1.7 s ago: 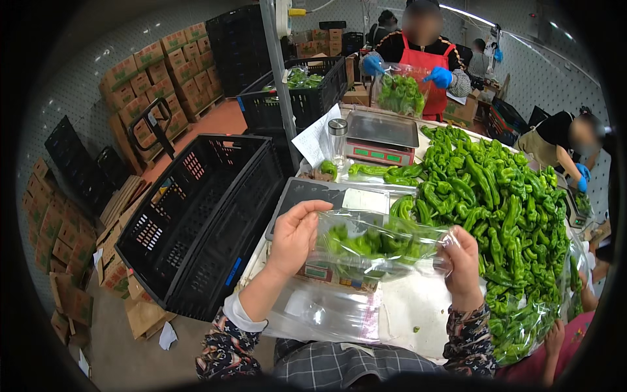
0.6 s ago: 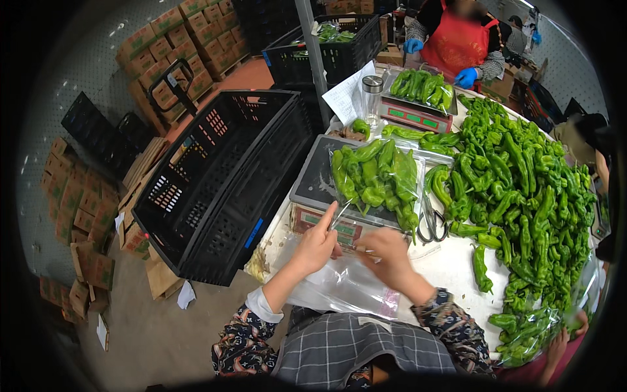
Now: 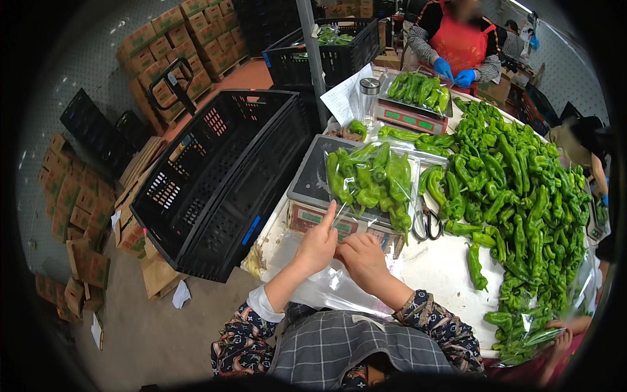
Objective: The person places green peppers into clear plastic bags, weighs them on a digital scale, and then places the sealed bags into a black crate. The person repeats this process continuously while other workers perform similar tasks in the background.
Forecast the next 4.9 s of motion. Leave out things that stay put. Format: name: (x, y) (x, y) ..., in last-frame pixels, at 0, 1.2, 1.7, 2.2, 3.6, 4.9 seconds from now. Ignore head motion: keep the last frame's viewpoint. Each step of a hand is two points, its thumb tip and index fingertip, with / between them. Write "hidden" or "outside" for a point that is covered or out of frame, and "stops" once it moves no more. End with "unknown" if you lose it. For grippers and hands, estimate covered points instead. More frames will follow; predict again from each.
clear bag of green peppers: (370, 184) (370, 175) (373, 167) (363, 208) (374, 221) (189, 120)
left hand: (334, 231)/(330, 202) (309, 174)/(316, 169) (306, 123)/(319, 133) (305, 223)/(308, 229) (340, 272)/(354, 241) (175, 116)/(170, 110)
right hand: (339, 259)/(339, 251) (446, 184)/(444, 187) (440, 130)/(436, 142) (414, 223)/(411, 233) (424, 247)/(415, 256) (431, 274)/(415, 282)

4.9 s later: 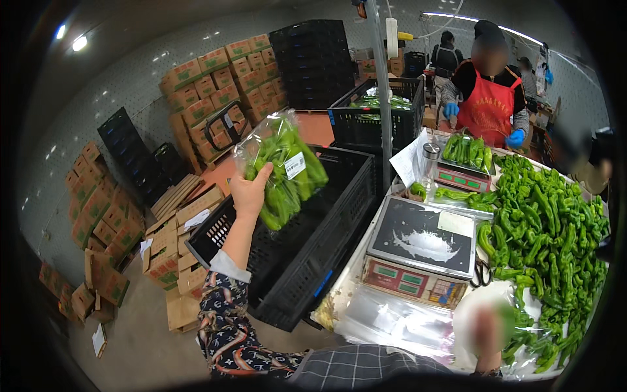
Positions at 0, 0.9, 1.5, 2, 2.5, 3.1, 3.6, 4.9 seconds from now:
clear bag of green peppers: (284, 171) (314, 203) (326, 199) stops
clear bag of green peppers: (519, 328) (519, 328) (509, 328) (495, 227) (454, 231) stops
short green pepper: hidden hidden hidden hidden (517, 293) (525, 296) (510, 309) (507, 326)
left hand: (270, 165)/(260, 157) (302, 209)/(299, 213) (303, 184)/(303, 176) (384, 211)/(386, 202) (369, 242)/(371, 236) (417, 245)/(416, 235) (451, 262)/(457, 252) (425, 266)/(432, 255)
right hand: (492, 310)/(478, 319) outside (530, 322)/(523, 329) (521, 200)/(510, 202) (524, 261)/(519, 261) (528, 300)/(530, 294) (509, 317)/(511, 312) (535, 297)/(544, 288)

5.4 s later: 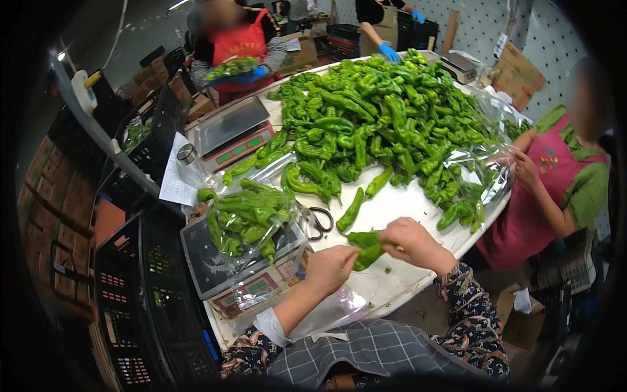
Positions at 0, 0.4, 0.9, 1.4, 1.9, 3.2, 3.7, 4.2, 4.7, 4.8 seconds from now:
clear bag of green peppers: (249, 221) (249, 221) (249, 221) (249, 221) (249, 221) (241, 224) (250, 235) (220, 216) (239, 231) (237, 232)
green pepper with stem: (370, 255) (371, 251) (365, 293) (368, 293) (416, 246) hidden hidden hidden hidden hidden
left hand: (356, 258)/(356, 247) (351, 268)/(355, 259) (356, 274)/(353, 254) (347, 267)/(345, 264) (388, 283)/(380, 246) (256, 282)/(219, 261) (186, 260)/(192, 245) (168, 244)/(173, 235) (238, 306)/(221, 286) (235, 307)/(220, 286)
right hand: (387, 245)/(384, 233) (373, 250)/(373, 225) (358, 278)/(338, 269) (358, 279)/(347, 269) (411, 258)/(407, 216) (279, 269)/(262, 262) (300, 188)/(306, 196) (258, 167)/(267, 173) (322, 247)/(326, 237) (302, 260)/(304, 249)

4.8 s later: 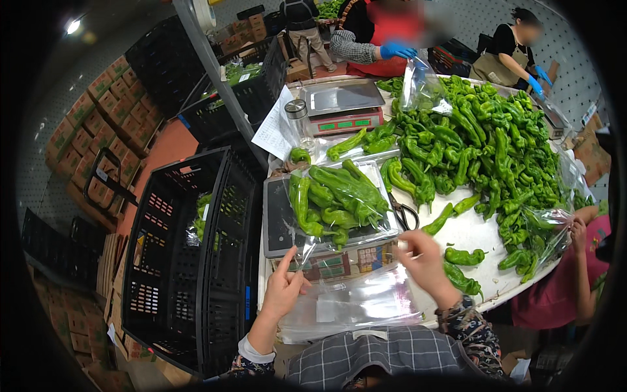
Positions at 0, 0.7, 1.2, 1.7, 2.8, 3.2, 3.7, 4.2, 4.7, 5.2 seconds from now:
clear bag of green peppers: (335, 202) (335, 205) (338, 203) (330, 207) (330, 207) (327, 206) (334, 205) (340, 204) (349, 207) (342, 220)
left hand: (302, 275)/(292, 249) (310, 277)/(298, 245) (317, 268)/(303, 238) (307, 265)/(288, 238) (307, 272)/(292, 242) (321, 274)/(306, 243) (298, 281)/(293, 255) (287, 238)/(295, 233) (244, 130)/(265, 132) (297, 232)/(300, 239)
right hand: (395, 251)/(401, 241) (327, 289)/(331, 283) (392, 258)/(394, 254) (335, 299)/(340, 291) (326, 289)/(326, 283) (333, 288)/(334, 286) (544, 178)/(543, 176) (420, 207)/(422, 209) (417, 92)/(412, 111) (387, 232)/(392, 245)

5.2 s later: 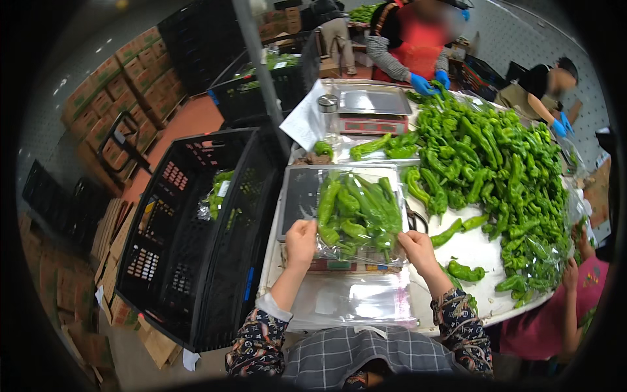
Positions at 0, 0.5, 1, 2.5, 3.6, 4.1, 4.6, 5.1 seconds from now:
clear bag of green peppers: (359, 216) (377, 210) (223, 162) (220, 240) hidden (201, 246) stops
empty clear plastic bag: hidden hidden hidden (347, 296) (346, 290) (411, 245) (407, 246) (404, 258)
left hand: (314, 220)/(315, 227) (357, 206)/(357, 204) (206, 158)/(191, 134) (207, 217)/(202, 213) (255, 226)/(255, 188) (301, 318)/(301, 304) (413, 261)/(406, 229) (380, 246)/(397, 234)
right hand: (400, 234)/(402, 248) (418, 219)/(415, 216) (400, 211)/(391, 202) (447, 273)/(443, 273) (380, 306)/(382, 300) (476, 225)/(472, 228) (432, 267)/(438, 252) (414, 269)/(425, 255)

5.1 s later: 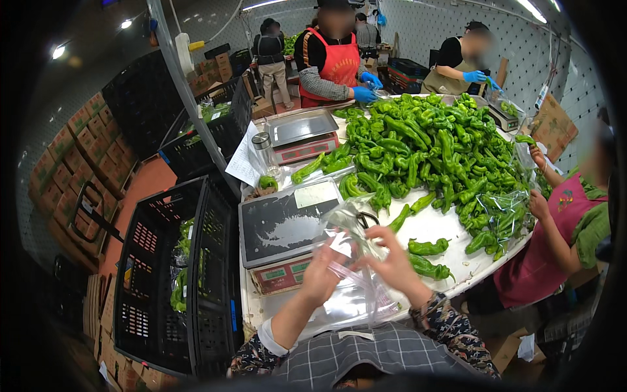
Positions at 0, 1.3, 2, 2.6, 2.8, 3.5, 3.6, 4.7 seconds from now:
empty clear plastic bag: (353, 250) (395, 191) (424, 229) (425, 233) (424, 234) (383, 250) (384, 266) (347, 285)
empty clear plastic bag: hidden (286, 290) (324, 308) (323, 310) (324, 308) (347, 307) (347, 307) hidden
left hand: (324, 245)/(339, 232) (321, 334)/(332, 332) (335, 319)/(318, 300) (345, 323)/(322, 303) (342, 305)/(314, 287) (390, 268)/(369, 237) (384, 268)/(371, 243) (320, 281)/(327, 261)
right hand: (362, 255)/(368, 240) (444, 175)/(440, 173) (461, 202)/(458, 203) (452, 211)/(449, 213) (449, 212)/(446, 215) (399, 251)/(400, 247) (394, 261)/(395, 257) (366, 292)/(359, 277)

